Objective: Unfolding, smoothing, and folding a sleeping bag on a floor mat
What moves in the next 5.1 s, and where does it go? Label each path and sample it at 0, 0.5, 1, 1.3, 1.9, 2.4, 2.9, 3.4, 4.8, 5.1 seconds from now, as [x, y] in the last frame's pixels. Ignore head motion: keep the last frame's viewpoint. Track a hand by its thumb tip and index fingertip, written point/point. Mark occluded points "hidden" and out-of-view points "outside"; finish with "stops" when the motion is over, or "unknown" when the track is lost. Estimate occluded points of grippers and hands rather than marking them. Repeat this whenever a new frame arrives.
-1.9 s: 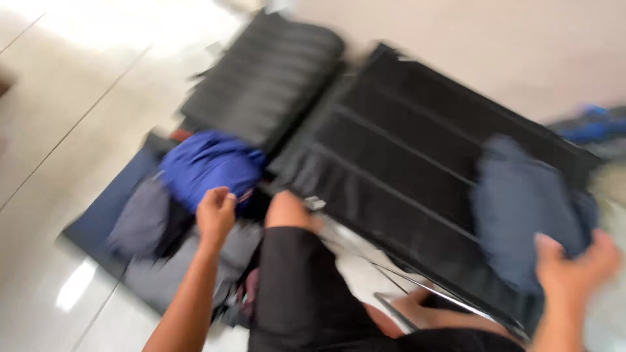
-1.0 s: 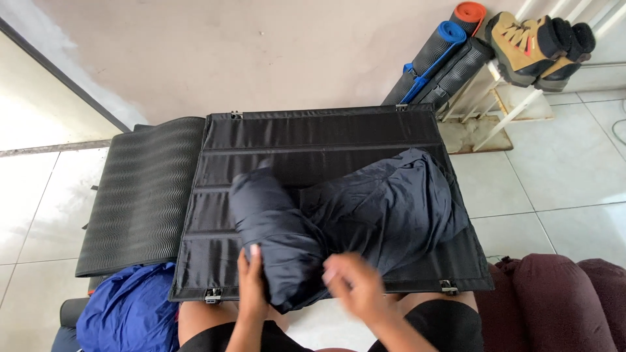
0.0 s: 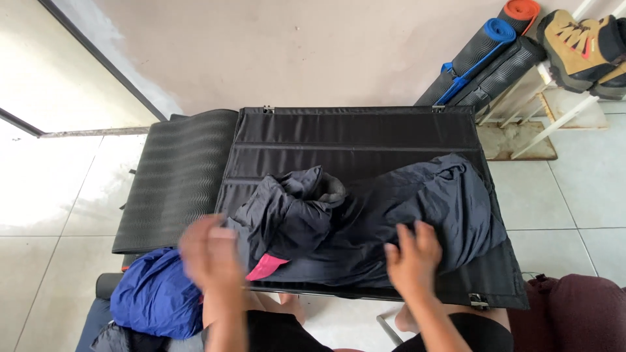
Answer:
dark navy sleeping bag: [362, 227] [352, 230] [346, 222] [345, 229] [343, 233] [348, 229] [358, 223] [363, 217] [349, 216] [347, 218]
left hand: [226, 232]/[221, 220] [340, 249]/[325, 220] [228, 215]/[222, 205] [287, 221]/[274, 199] [312, 233]/[294, 208] [317, 233]/[300, 206] [299, 209]/[287, 183] [250, 191]/[230, 174] [191, 214]/[186, 202] [274, 180]/[268, 160]
right hand: [389, 247]/[400, 227] [470, 209]/[481, 203] [395, 223]/[401, 201] [393, 222]/[400, 203] [421, 226]/[426, 201] [369, 224]/[380, 185] [386, 210]/[403, 200] [405, 196]/[408, 172] [505, 229]/[510, 209] [494, 196]/[492, 188]

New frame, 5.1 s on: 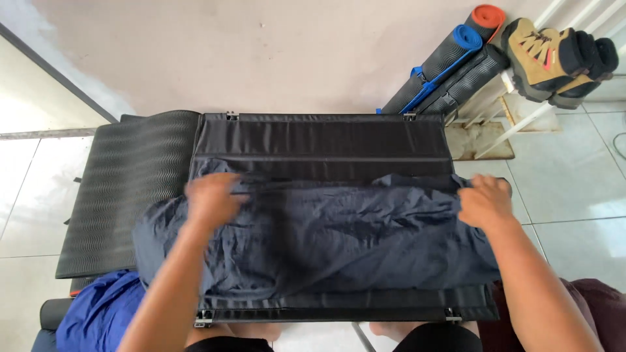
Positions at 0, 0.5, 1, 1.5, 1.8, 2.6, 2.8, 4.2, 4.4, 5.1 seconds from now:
dark navy sleeping bag: [323, 238] [319, 230] [328, 236] [326, 247] [323, 247] [319, 204] [325, 197] [314, 226] [325, 229] [323, 231]
left hand: [242, 200]/[235, 178] [306, 201]/[302, 195] [277, 238]/[277, 223] [210, 299]/[211, 297] [219, 218]/[218, 182] [219, 157]/[210, 140] [253, 200]/[245, 163] [138, 282]/[126, 279] [156, 270]/[134, 252] [320, 251]/[301, 223]
right hand: [468, 210]/[466, 201] [450, 193]/[435, 180] [474, 239]/[464, 229] [473, 283]/[459, 277] [431, 219]/[434, 191] [393, 140]/[400, 124] [352, 187]/[352, 160] [457, 297]/[461, 285] [455, 318]/[463, 296] [472, 215]/[488, 209]

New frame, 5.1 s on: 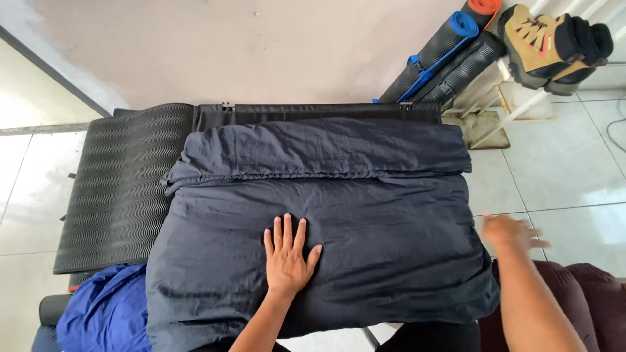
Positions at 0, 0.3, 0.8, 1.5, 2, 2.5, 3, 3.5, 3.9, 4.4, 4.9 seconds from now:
dark navy sleeping bag: [323, 227] [325, 224] [324, 227] [320, 224] [321, 225] [332, 224] [331, 226] [334, 227] [323, 221] [324, 221] [327, 243]
left hand: [320, 247]/[301, 219] [313, 252]/[301, 218] [318, 248]/[301, 220] [316, 247]/[296, 218] [314, 247]/[295, 219] [281, 259]/[264, 231] [230, 217]/[214, 200] [195, 243]/[160, 228] [231, 324]/[221, 272] [198, 321]/[215, 290] [166, 346]/[196, 321]
right hand: [473, 208]/[489, 201] [291, 244]/[299, 209] [487, 202]/[500, 192] [485, 231]/[502, 223] [480, 248]/[504, 264] [387, 245]/[401, 216] [385, 245]/[399, 218] [388, 249]/[404, 222] [408, 305]/[393, 268] [438, 290]/[430, 275] [476, 327]/[465, 318]

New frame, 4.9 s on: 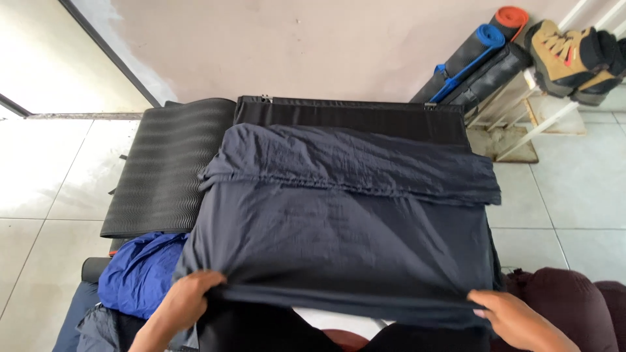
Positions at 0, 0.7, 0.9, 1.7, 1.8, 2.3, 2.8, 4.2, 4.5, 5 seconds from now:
dark navy sleeping bag: [344, 225] [341, 246] [344, 237] [342, 208] [333, 206] [329, 198] [332, 197] [347, 193] [345, 193] [337, 194]
left hand: [196, 299]/[223, 282] [223, 225]/[234, 199] [214, 208]/[225, 196] [306, 182]/[290, 162] [316, 183]/[302, 163] [320, 183]/[305, 159] [320, 185]/[305, 161] [215, 163]/[217, 164] [189, 171]/[185, 180] [272, 146]/[258, 125]
right hand: [482, 316]/[472, 307] [467, 241]/[459, 224] [480, 233]/[468, 222] [395, 192]/[409, 176] [357, 184]/[364, 162] [479, 162]/[504, 175] [386, 147]/[400, 131] [348, 175]/[356, 153] [348, 174]/[358, 153] [357, 159]/[363, 141]

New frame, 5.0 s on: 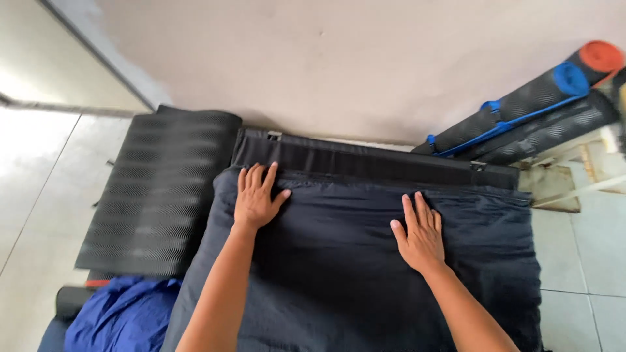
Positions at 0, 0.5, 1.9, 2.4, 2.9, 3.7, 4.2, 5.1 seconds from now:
dark navy sleeping bag: [367, 266] [354, 270] [361, 306] [392, 261] [398, 180] [367, 263] [376, 284] [362, 276]
left hand: [290, 193]/[275, 163] [284, 200]/[266, 188] [219, 226]/[247, 195] [173, 125]/[175, 112] [67, 182]/[65, 164] outside/[173, 325] outside/[331, 315] outside/[327, 312]
right hand: [395, 221]/[405, 196] [440, 233]/[446, 214] [543, 351]/[530, 330] outside outside outside outside/[401, 337] outside

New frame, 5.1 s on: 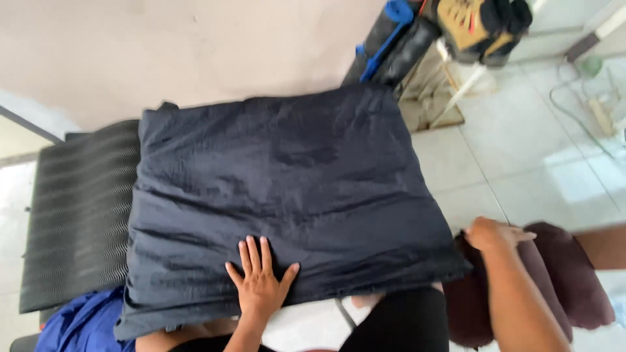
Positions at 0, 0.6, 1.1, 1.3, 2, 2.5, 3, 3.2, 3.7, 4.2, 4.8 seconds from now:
dark navy sleeping bag: [284, 205] [296, 205] [298, 192] [305, 186] [293, 207] [300, 224] [289, 225] [287, 221] [282, 219] [293, 214] [298, 208]
left hand: [297, 267]/[261, 241] [298, 267]/[261, 243] [293, 246]/[275, 223] [216, 260]/[193, 238] [110, 319]/[86, 317] outside [279, 253]/[256, 229] [281, 255]/[257, 230] [280, 259]/[257, 234] [288, 253]/[267, 227] [109, 246]/[91, 241]
right hand: [455, 216]/[469, 207] [386, 212]/[395, 199] [361, 233]/[371, 205] [364, 232]/[374, 206] [445, 240]/[456, 239] [480, 284]/[490, 285] [293, 266]/[285, 238] [414, 202]/[435, 200] [407, 193]/[421, 195] [315, 216]/[321, 188] [317, 218]/[326, 191]

